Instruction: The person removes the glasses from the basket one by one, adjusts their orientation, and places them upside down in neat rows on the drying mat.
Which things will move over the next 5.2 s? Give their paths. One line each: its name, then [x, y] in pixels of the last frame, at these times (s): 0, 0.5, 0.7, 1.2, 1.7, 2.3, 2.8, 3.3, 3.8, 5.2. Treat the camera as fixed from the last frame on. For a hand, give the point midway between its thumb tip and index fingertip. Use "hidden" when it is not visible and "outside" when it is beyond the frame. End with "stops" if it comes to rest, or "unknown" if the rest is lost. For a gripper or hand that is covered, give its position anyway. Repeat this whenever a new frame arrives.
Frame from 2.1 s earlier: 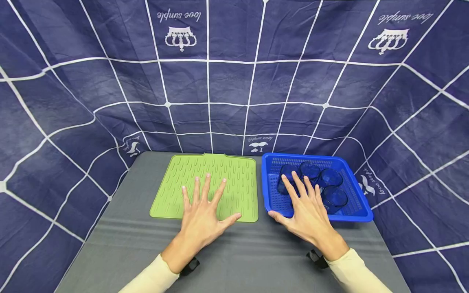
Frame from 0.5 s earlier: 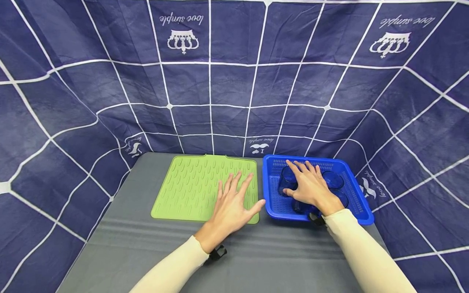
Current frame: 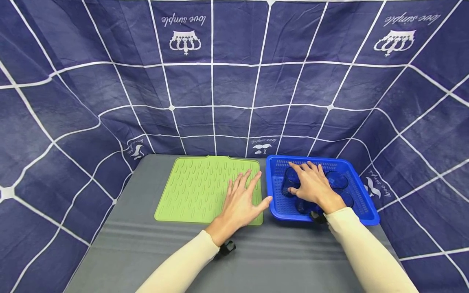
smoky blue drinking glass: [290, 181] [290, 180] [289, 181] [287, 182] [286, 183] [290, 178] [288, 177] [283, 183] [276, 186] [260, 182]
left hand: [264, 186] [265, 184] [265, 185] [266, 186] [265, 186] [267, 182] [268, 176] [266, 173] [263, 173] [250, 173]
right hand: [288, 177] [288, 178] [287, 180] [286, 183] [286, 181] [292, 176] [292, 177] [287, 185] [282, 190] [271, 188]

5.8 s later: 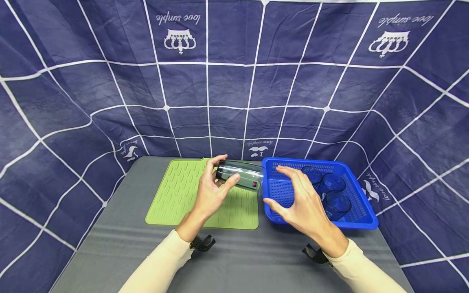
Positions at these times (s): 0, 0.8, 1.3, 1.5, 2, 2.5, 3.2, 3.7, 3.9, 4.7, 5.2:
smoky blue drinking glass: [240, 175] [222, 168] [207, 166] [202, 165] [194, 163] [189, 161] [184, 161] stops
left hand: [229, 167] [212, 161] [198, 159] [193, 158] [184, 156] [180, 154] [175, 153] [175, 153] [176, 152] [181, 154] [181, 155]
right hand: [270, 186] [283, 183] [289, 182] [292, 182] [297, 181] [303, 178] [310, 171] [310, 169] [308, 169] [304, 170] [303, 170]

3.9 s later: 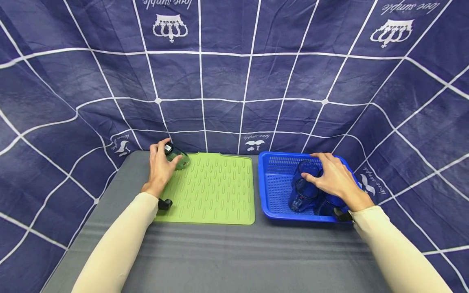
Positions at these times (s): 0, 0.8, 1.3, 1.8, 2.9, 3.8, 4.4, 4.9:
right hand: [306, 164] [302, 165] [301, 166] [300, 167] [300, 168] [300, 164] [300, 159] [300, 155]

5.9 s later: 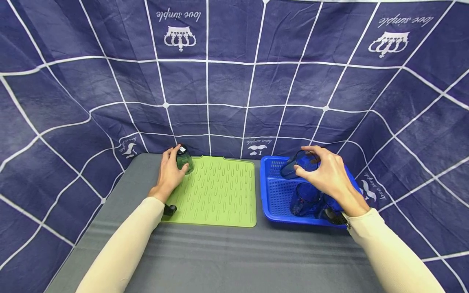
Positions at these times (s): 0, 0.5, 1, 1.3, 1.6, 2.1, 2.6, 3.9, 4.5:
smoky blue drinking glass: [299, 164] [292, 165] [287, 168] [284, 170] [279, 172] [273, 175] [267, 179] [255, 184] [250, 185]
left hand: [178, 155] [177, 154] [180, 153] [183, 152] [188, 153] [197, 157] [206, 163] [229, 179] [232, 180]
right hand: [298, 158] [292, 159] [288, 162] [284, 164] [281, 167] [276, 171] [272, 176] [267, 182] [268, 184]

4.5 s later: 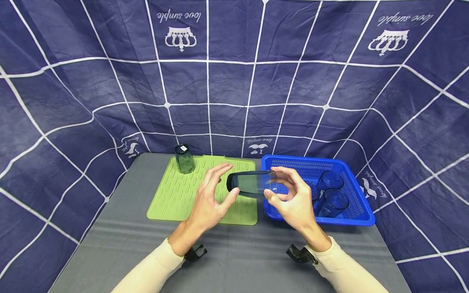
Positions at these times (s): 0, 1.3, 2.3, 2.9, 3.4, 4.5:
smoky blue drinking glass: [251, 184] [245, 187] [241, 190] [239, 191] [237, 191] [226, 189]
left hand: [232, 179] [236, 183] [236, 190] [234, 192] [231, 192] [218, 189]
right hand: [268, 182] [267, 186] [263, 187] [261, 188] [259, 188] [272, 182]

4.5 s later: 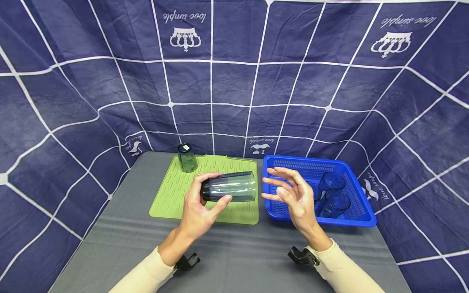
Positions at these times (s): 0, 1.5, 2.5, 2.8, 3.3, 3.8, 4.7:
smoky blue drinking glass: [229, 187] [212, 177] [207, 169] [207, 167] [206, 164] [207, 162] [209, 159]
left hand: [221, 188] [203, 176] [201, 167] [200, 163] [200, 160] [202, 157] [204, 154]
right hand: [274, 181] [293, 179] [305, 178] [307, 179] [304, 181] [302, 184] [301, 189]

